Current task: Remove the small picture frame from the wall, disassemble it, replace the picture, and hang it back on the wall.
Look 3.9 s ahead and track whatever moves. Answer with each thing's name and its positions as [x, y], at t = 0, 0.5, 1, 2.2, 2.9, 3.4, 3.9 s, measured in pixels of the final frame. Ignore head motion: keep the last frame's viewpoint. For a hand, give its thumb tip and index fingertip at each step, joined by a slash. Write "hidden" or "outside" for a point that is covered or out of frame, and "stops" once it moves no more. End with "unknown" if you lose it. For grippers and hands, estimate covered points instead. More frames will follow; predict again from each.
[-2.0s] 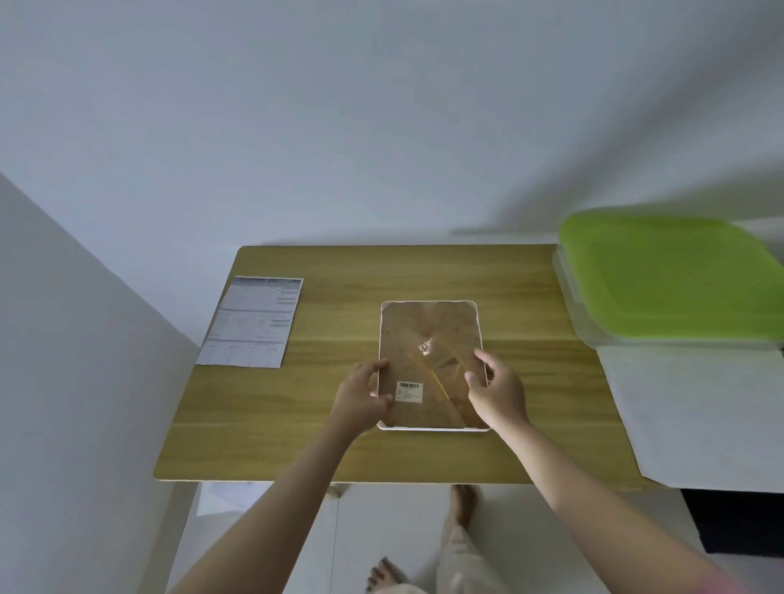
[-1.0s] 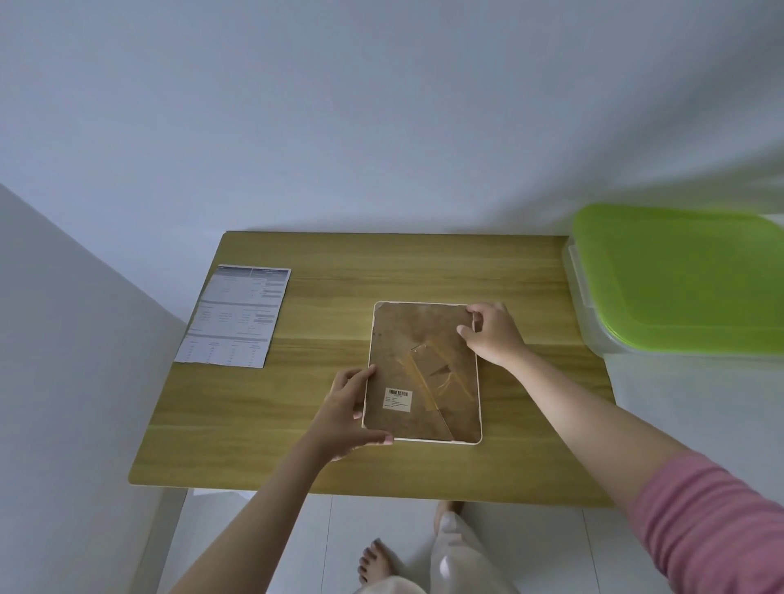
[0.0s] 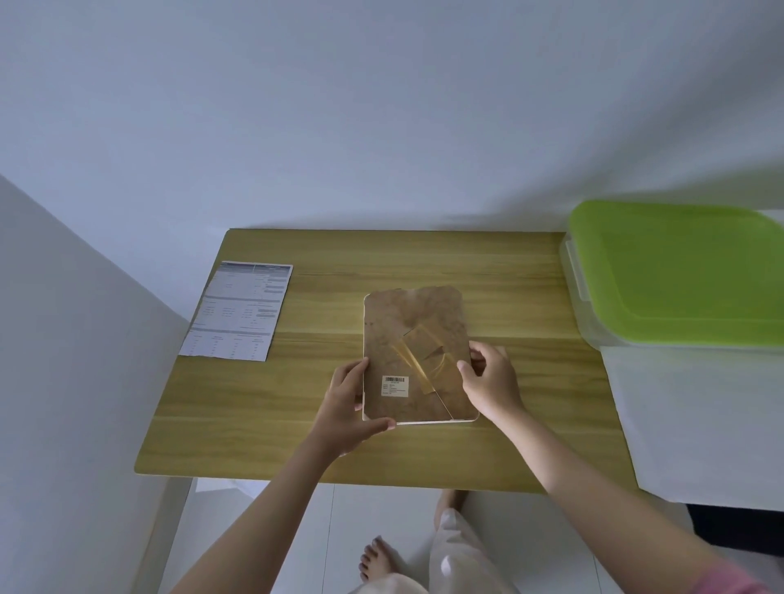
small white picture frame: [419, 359] [411, 363] [362, 359] [352, 360] stops
brown backing board: [419, 354] [411, 357] [360, 355] [492, 366] stops
left hand: [398, 426]/[367, 358] [381, 432]/[360, 363] [331, 430]/[312, 363] [458, 413]/[449, 370] [370, 394]/[353, 369] [330, 409]/[306, 381] [333, 407]/[311, 382]
right hand: [461, 362]/[466, 346] [453, 380]/[465, 352] [397, 380]/[411, 350] [535, 387]/[542, 362] [442, 337]/[444, 323] [386, 332]/[389, 309] [385, 340]/[377, 304]

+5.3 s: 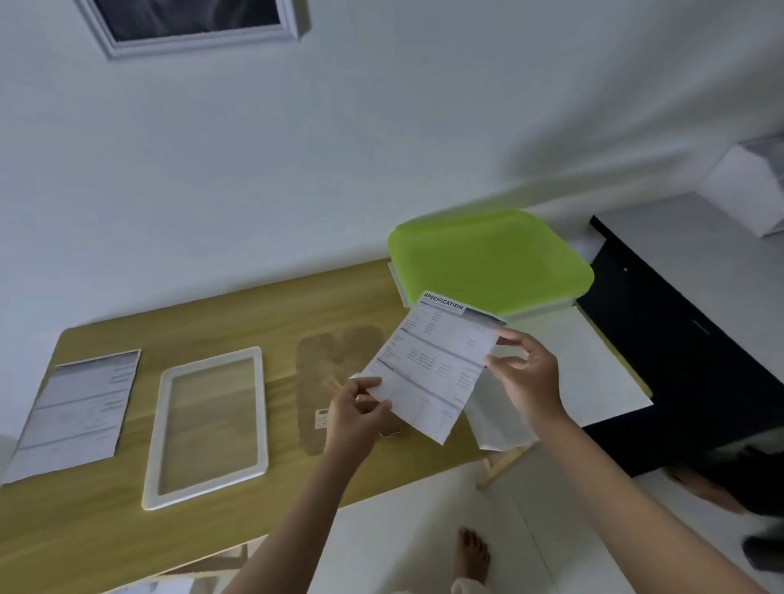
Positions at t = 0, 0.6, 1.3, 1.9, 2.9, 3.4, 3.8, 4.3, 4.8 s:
sheet headed SPECIFICATION: [431, 364] [534, 363] [503, 389] stops
car picture with printed tables on its back: [76, 413] [76, 413] [76, 413] [76, 413] [76, 413] [76, 413] [86, 415] [70, 417] [131, 416]
left hand: [387, 403]/[380, 384] [494, 392]/[488, 365] [495, 441]/[481, 405] [498, 443]/[483, 407] [201, 466]/[195, 454] [8, 488]/outside [33, 465]/[21, 448] [17, 470]/[12, 457] [70, 479]/[74, 474]
right hand: [487, 357]/[494, 333] [576, 344]/[570, 329] [509, 348]/[510, 338] [504, 356]/[504, 340] [260, 383]/[261, 373] [96, 395]/[106, 376] [105, 393]/[125, 351] [96, 384]/[83, 362] [157, 379]/[163, 368]

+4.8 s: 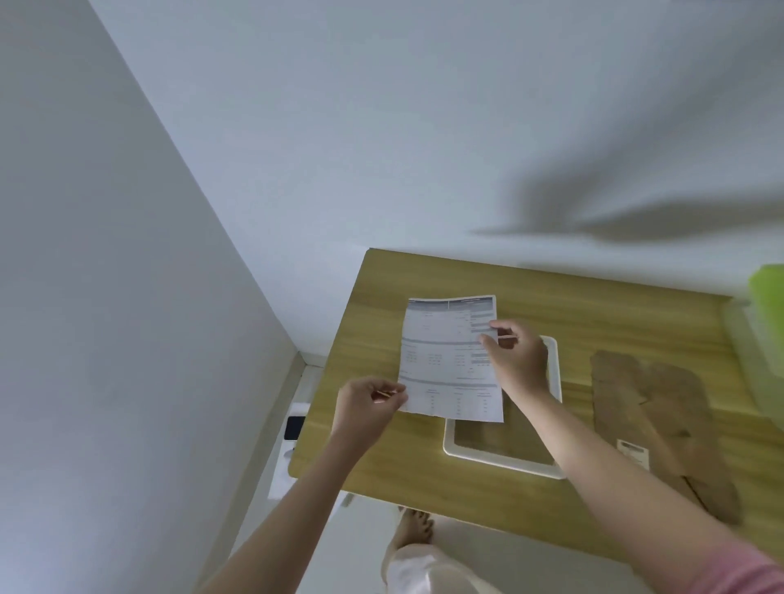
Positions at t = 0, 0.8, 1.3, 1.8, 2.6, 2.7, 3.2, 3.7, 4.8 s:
brown backing board: [662, 429] [662, 429] [662, 429] [662, 429] [655, 429] [658, 429] [602, 403] [499, 396] [503, 395]
car picture with printed tables on its back: [451, 359] [507, 399] [506, 397] [505, 395] [505, 395] [505, 395] [505, 395] hidden hidden
left hand: [405, 394]/[404, 390] [465, 445]/[461, 416] [470, 442]/[464, 420] [480, 435]/[471, 413] [639, 472]/[615, 432] [633, 472]/[613, 428] [566, 450]/[555, 410] [457, 433]/[451, 401] [460, 434]/[459, 403]
right hand: [482, 335]/[488, 326] [541, 414]/[547, 384] [544, 414]/[544, 387] [554, 414]/[551, 391] [702, 463]/[708, 436] [708, 456]/[717, 430] [653, 428]/[665, 404] [536, 412]/[548, 396] [537, 455]/[549, 400]

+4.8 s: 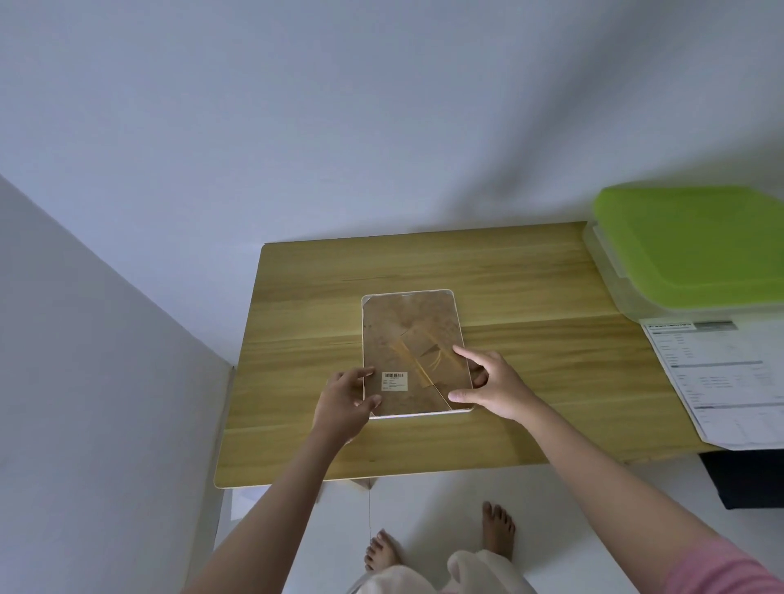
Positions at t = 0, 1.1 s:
small white picture frame: [414, 353] [440, 327]
brown backing board: [414, 353] [440, 327]
left hand: [379, 399]/[374, 370] [378, 378]/[384, 338]
right hand: [448, 397]/[452, 346] [475, 299]/[478, 280]

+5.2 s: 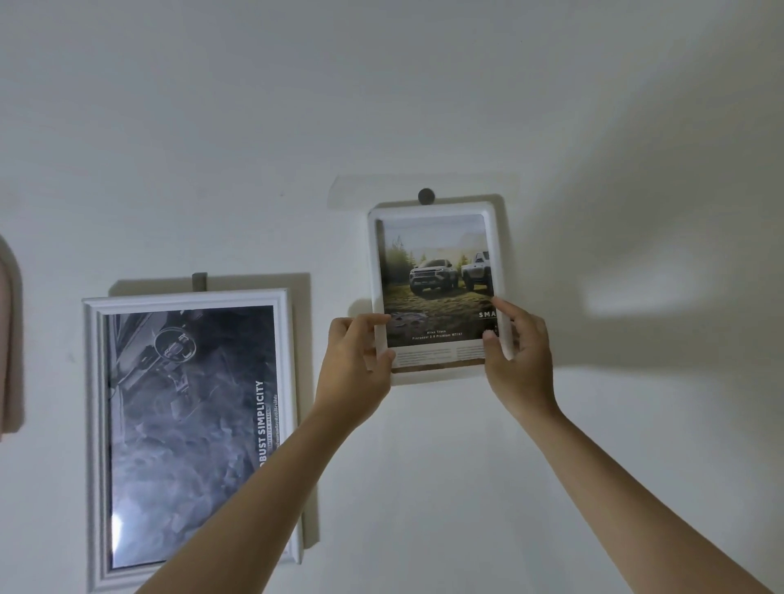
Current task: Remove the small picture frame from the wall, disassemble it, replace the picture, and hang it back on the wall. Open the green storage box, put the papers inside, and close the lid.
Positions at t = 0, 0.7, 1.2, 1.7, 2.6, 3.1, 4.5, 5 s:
left hand: [389, 344]/[384, 315] [382, 368]/[382, 333] [414, 542]/[403, 477] outside outside outside unknown
right hand: [487, 332]/[489, 297] [487, 353]/[491, 309] [532, 494]/[537, 435] outside outside outside unknown

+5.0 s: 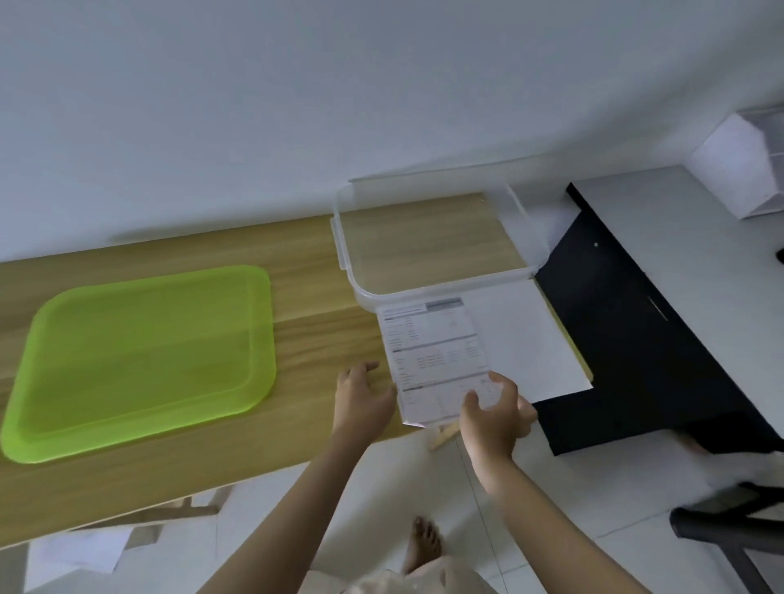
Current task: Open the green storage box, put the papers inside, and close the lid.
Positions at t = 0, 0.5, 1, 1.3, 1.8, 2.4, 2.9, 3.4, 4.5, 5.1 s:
sheet headed SPECIFICATION: [437, 359] [441, 357] [462, 363] [500, 335] [401, 228] [400, 242] [398, 249] [398, 249] [398, 249] hidden
large blank white paper: [492, 348] [496, 346] [527, 345] [571, 328] [467, 209] [455, 229] [447, 242] [447, 242] [447, 242] hidden
green box lid: [145, 361] [145, 361] [145, 361] [145, 361] [145, 361] [145, 361] [145, 361] [145, 361] [206, 294] [436, 226]
left hand: [392, 382]/[376, 362] [412, 379]/[400, 361] [434, 387]/[426, 363] [459, 364]/[463, 330] [367, 250]/[369, 216] [378, 250]/[376, 232] [386, 233]/[373, 211] [236, 335]/[225, 314] [92, 361]/[73, 314] [371, 262]/[349, 228]
right hand: [471, 395]/[485, 377] [488, 398]/[494, 379] [503, 391]/[511, 369] [541, 377]/[565, 348] [443, 248]/[464, 226] [423, 256]/[436, 254] [439, 240]/[454, 240] [304, 308]/[308, 289] [267, 298]/[304, 262] [503, 222]/[519, 198]

